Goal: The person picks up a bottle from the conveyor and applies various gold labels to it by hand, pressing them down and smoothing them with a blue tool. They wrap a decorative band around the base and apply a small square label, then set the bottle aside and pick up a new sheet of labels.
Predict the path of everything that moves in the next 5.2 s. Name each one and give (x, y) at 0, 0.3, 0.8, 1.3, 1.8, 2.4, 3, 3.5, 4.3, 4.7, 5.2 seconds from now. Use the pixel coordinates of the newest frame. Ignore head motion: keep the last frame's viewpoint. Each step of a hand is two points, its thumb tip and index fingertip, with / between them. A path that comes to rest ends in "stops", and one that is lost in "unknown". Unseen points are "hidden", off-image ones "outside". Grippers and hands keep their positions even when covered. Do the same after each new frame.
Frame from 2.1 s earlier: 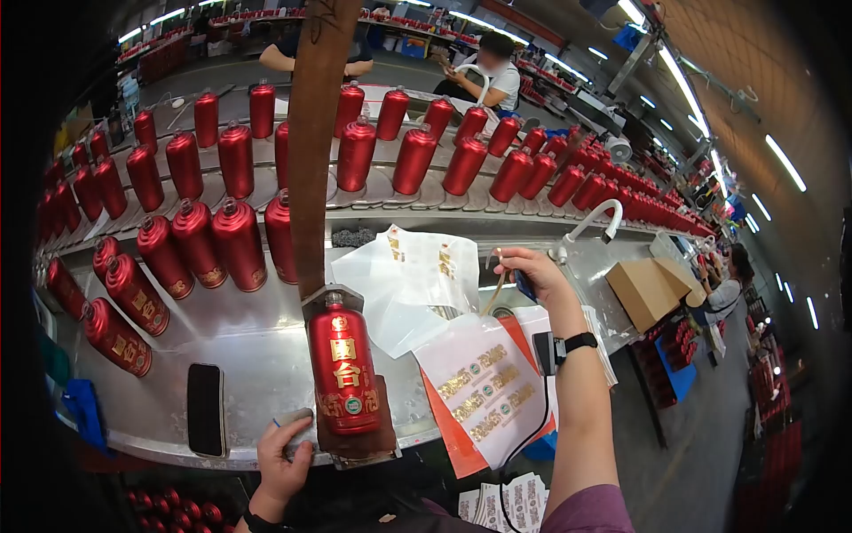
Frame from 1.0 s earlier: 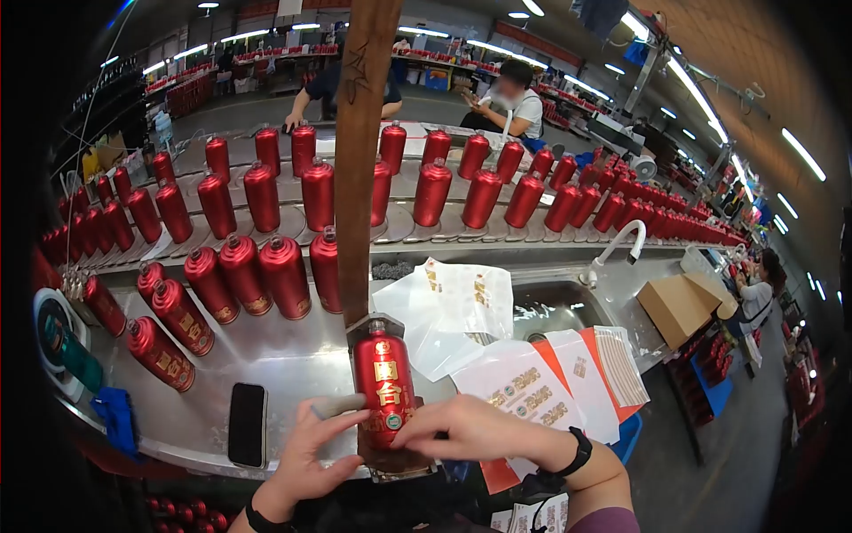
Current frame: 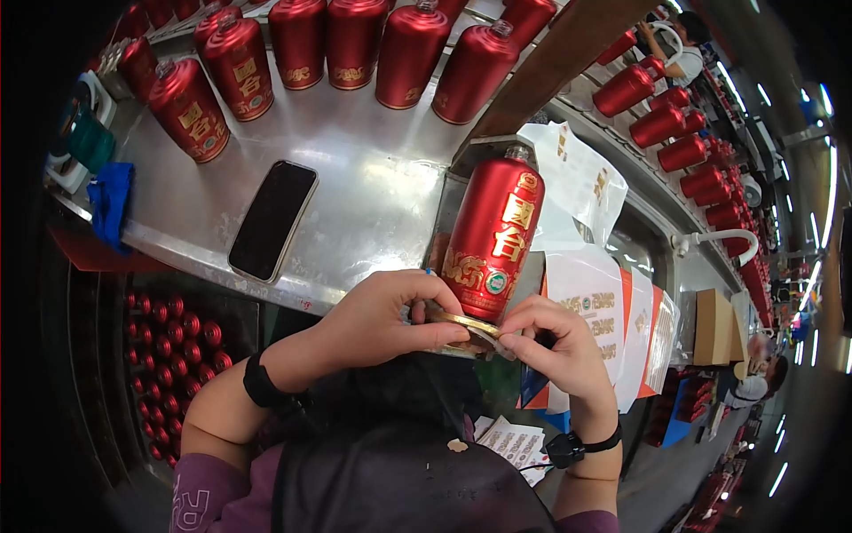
thin gold decorative band: (470, 324) (478, 317) (476, 311) (476, 311) (464, 307) (483, 313) (479, 310) (498, 301) (475, 309) stops
blue smoothing tool: (542, 389) (535, 379) (522, 363) (521, 363) (520, 363) (519, 350) (517, 348) (517, 349) (513, 344) (514, 351) (514, 354)
left hand: (452, 335)/(454, 323) (451, 316)/(449, 313) (453, 309)/(442, 310) (452, 308)/(438, 308) (424, 297)/(413, 246) (462, 316)/(434, 223) (463, 312)/(432, 223) (442, 341)/(468, 310) (406, 341)/(424, 309) (421, 341)/(440, 318) (457, 307)/(489, 260)
right hand: (504, 345)/(502, 336) (502, 330)/(501, 328) (497, 319)/(503, 323) (495, 319)/(503, 323) (493, 317)/(505, 324) (499, 312)/(501, 311) (499, 312)/(499, 310) (498, 311)/(497, 310) (493, 310)/(495, 310) (490, 309)/(494, 311) (484, 308)/(482, 314)

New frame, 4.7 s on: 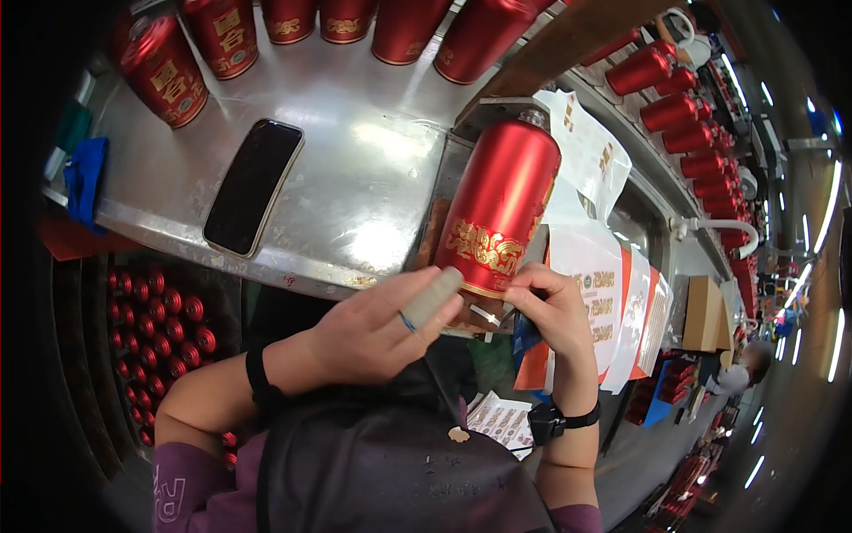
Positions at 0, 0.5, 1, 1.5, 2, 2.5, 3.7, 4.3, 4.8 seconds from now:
thin gold decorative band: (483, 290) (485, 292) (472, 289) (476, 290) (465, 286) (468, 285) (475, 288) (482, 288) (469, 290)
blue smoothing tool: (524, 337) (525, 342) (532, 349) (541, 352) (530, 340) (526, 339) (527, 350) (537, 357) (525, 355)
left hand: (429, 328)/(452, 305) (469, 291)/(511, 244) (452, 283)/(469, 205) (447, 280)/(453, 203) (432, 276)/(443, 211) (447, 318)/(487, 308) (461, 286)/(496, 218) (459, 281)/(472, 206) (453, 287)/(462, 211)
right hand: (501, 292)/(504, 293) (496, 291)/(493, 297) (500, 300)/(501, 307) (512, 305)/(514, 309) (498, 292)/(501, 301) (498, 289)/(499, 298) (500, 301)/(505, 303) (512, 311)/(519, 308) (501, 304)/(510, 305)

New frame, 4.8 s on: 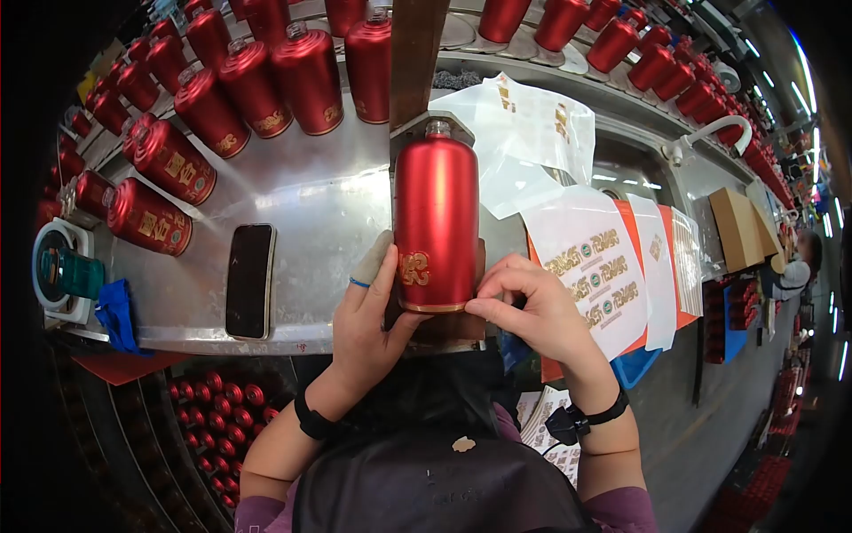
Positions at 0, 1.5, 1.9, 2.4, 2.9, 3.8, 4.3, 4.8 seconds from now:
thin gold decorative band: (437, 308) (439, 301) (464, 298) (445, 302) stops
blue smoothing tool: (515, 350) (513, 338) (513, 339) (525, 343) (519, 342) (513, 340) (527, 316) (540, 295)
left hand: (425, 309)/(396, 244) (423, 338)/(447, 324) (445, 336)/(468, 310) (433, 304)/(419, 233) (431, 302)/(403, 231) (444, 301)/(398, 229) (417, 343)/(427, 317) (415, 345)/(431, 319)
right hand: (475, 309)/(485, 307) (465, 301)/(484, 302) (469, 300)/(484, 301) (482, 302)/(495, 303) (474, 301)/(485, 302) (476, 299)/(474, 254) (473, 298)/(473, 253) (493, 249)/(482, 222)

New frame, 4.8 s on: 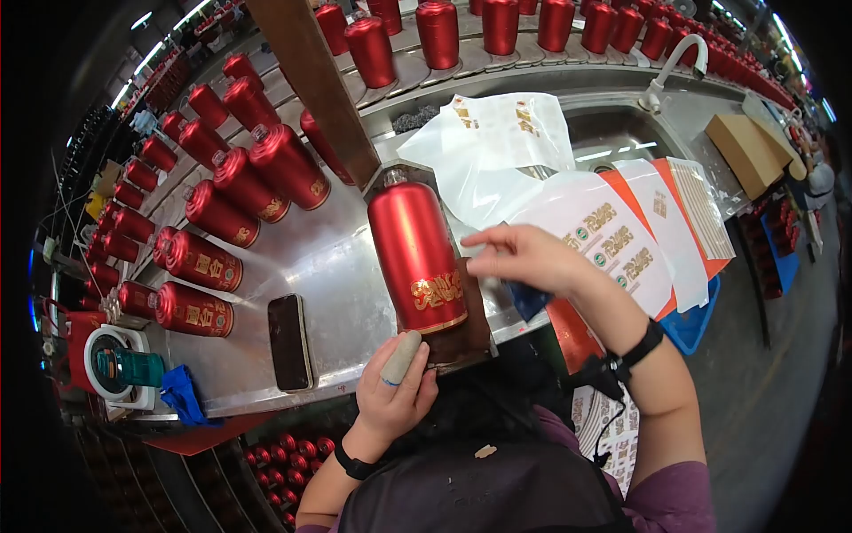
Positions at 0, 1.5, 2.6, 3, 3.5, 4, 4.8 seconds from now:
blue smoothing tool: (528, 298) hidden (478, 253) (478, 252) (479, 250) (477, 255) (478, 243)
left hand: (427, 371)/(428, 345) (423, 373)/(434, 352) (413, 365)/(423, 343) stops
right hand: (465, 271)/(460, 249) (400, 248)/(412, 223) (403, 241)/(409, 227) (406, 236)/(413, 237) (406, 242)/(406, 227) (394, 239)/(411, 234) (409, 223)/(408, 226)

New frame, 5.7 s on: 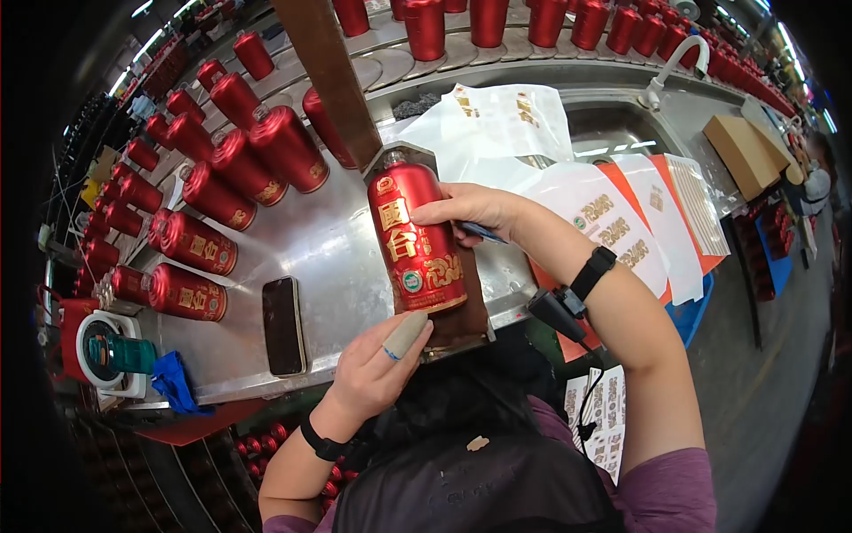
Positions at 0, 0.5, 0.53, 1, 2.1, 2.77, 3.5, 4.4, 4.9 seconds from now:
blue smoothing tool: (481, 232) (482, 248) (479, 256) (478, 270) (720, 251) hidden hidden hidden (610, 401)
sheet of gold dragon labels and bands: hidden hidden hidden hidden hidden (609, 396) (609, 396) (609, 396) (590, 408)
left hand: (412, 351)/(426, 328) (413, 349)/(428, 325) (413, 350)/(428, 327) (416, 351)/(432, 327) (363, 351)/(361, 319) (379, 347)/(373, 316) (363, 343)/(365, 319) (370, 346)/(371, 323) (373, 346)/(374, 322)
right hand: (409, 214)/(411, 224) (400, 227)/(413, 222) (397, 234)/(418, 216) (398, 244)/(417, 215) (704, 217)/(699, 227) (618, 445)/(624, 442) (553, 506)/(556, 510) (585, 487)/(587, 490) (594, 381)/(600, 355)

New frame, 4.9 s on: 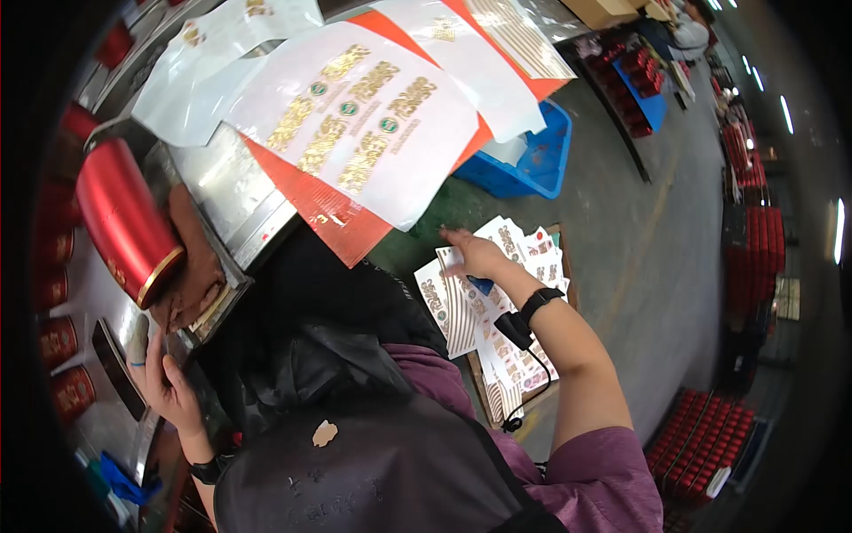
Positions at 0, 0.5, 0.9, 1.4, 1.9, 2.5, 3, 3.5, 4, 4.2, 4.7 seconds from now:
blue smoothing tool: (481, 284) (533, 315) (534, 315) (536, 315) (537, 314) (526, 286) (556, 356) (560, 355) (567, 352) (580, 370) hidden
sheet of gold dragon labels and bands: (466, 296) (485, 301) (498, 299) (504, 318) (489, 310) (490, 295) (506, 294) stops
sheet of gold character labels: (513, 349) (513, 349) (513, 349) (513, 349) (513, 349) (513, 349) (530, 343) (540, 348) (538, 357) (544, 367) (536, 360)
right hand: (450, 268)/(446, 236) (507, 293)/(492, 273) (526, 295)/(512, 290) (530, 295)/(522, 297) (523, 285)/(507, 276) (518, 258)/(510, 242) (544, 334)/(558, 329) (550, 336)/(565, 304) (556, 335)/(556, 325) (568, 350)/(570, 342) (562, 341)/(561, 330)

